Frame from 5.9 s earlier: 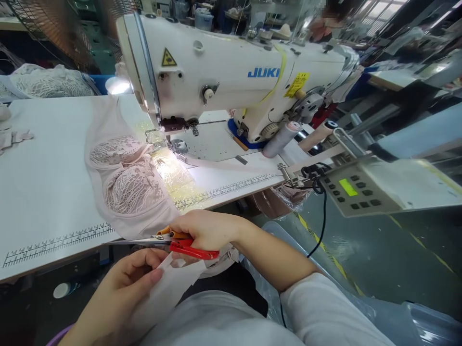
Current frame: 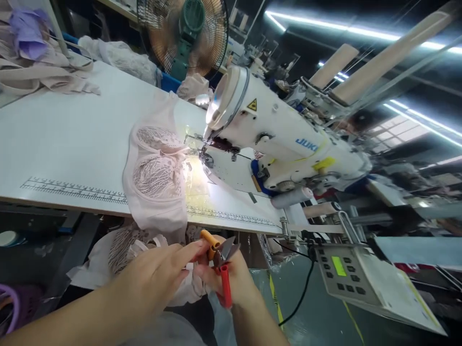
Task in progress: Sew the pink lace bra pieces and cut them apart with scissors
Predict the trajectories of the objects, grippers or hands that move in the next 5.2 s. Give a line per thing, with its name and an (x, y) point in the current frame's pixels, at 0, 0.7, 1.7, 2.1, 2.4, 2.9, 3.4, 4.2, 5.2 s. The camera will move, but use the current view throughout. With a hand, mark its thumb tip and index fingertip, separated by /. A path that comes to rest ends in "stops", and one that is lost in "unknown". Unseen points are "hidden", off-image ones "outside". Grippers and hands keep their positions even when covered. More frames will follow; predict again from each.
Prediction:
red and orange scissors: (220, 260) (220, 264) (204, 263) (202, 265) (201, 266) (199, 268) (200, 267) (200, 264) (196, 268)
pink lace bra: (177, 286) (176, 283) (167, 276) (168, 277) (167, 277) (168, 279) (169, 279) (171, 280) (164, 279)
left hand: (180, 269)/(202, 246) (183, 262)/(179, 277) (182, 251)/(168, 263) (179, 252)/(159, 259) (180, 254)/(162, 260) (179, 256)/(159, 262) (181, 255)/(163, 263) (181, 252)/(165, 263) (178, 252)/(167, 262)
right hand: (194, 271)/(195, 261) (194, 257)/(201, 258) (202, 293)/(202, 276) unknown

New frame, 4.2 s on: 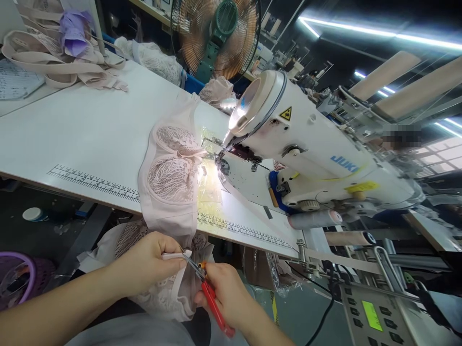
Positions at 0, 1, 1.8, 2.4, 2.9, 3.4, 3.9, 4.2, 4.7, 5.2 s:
red and orange scissors: (204, 277) (199, 280) (202, 269) (205, 273) (195, 267) (192, 272) (198, 272) (198, 276) (206, 274) (205, 278)
pink lace bra: (172, 290) (165, 287) (167, 282) (168, 283) (166, 275) (164, 281) (170, 279) (167, 281) (174, 287) (175, 288)
left hand: (186, 263)/(169, 270) (183, 262)/(171, 269) (172, 264)/(169, 275) (177, 265)/(168, 281) (170, 256)/(174, 261) (176, 264)/(173, 260) (168, 261)/(155, 273) (171, 258)/(167, 257) (174, 264)/(165, 279) (173, 269)/(164, 283)
right hand: (187, 297)/(210, 288) (186, 301)/(207, 292) (195, 284)/(213, 276) (205, 284)/(218, 282) (170, 290)/(185, 269) (172, 282)/(189, 277) (170, 292)/(187, 275) (169, 298)/(187, 279) (195, 304)/(216, 279) (202, 297)/(209, 281)

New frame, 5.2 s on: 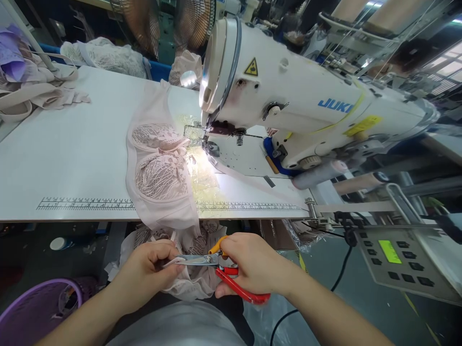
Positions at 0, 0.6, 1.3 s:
right hand: (219, 280)/(224, 263) (225, 280)/(234, 270) (218, 281)/(236, 268)

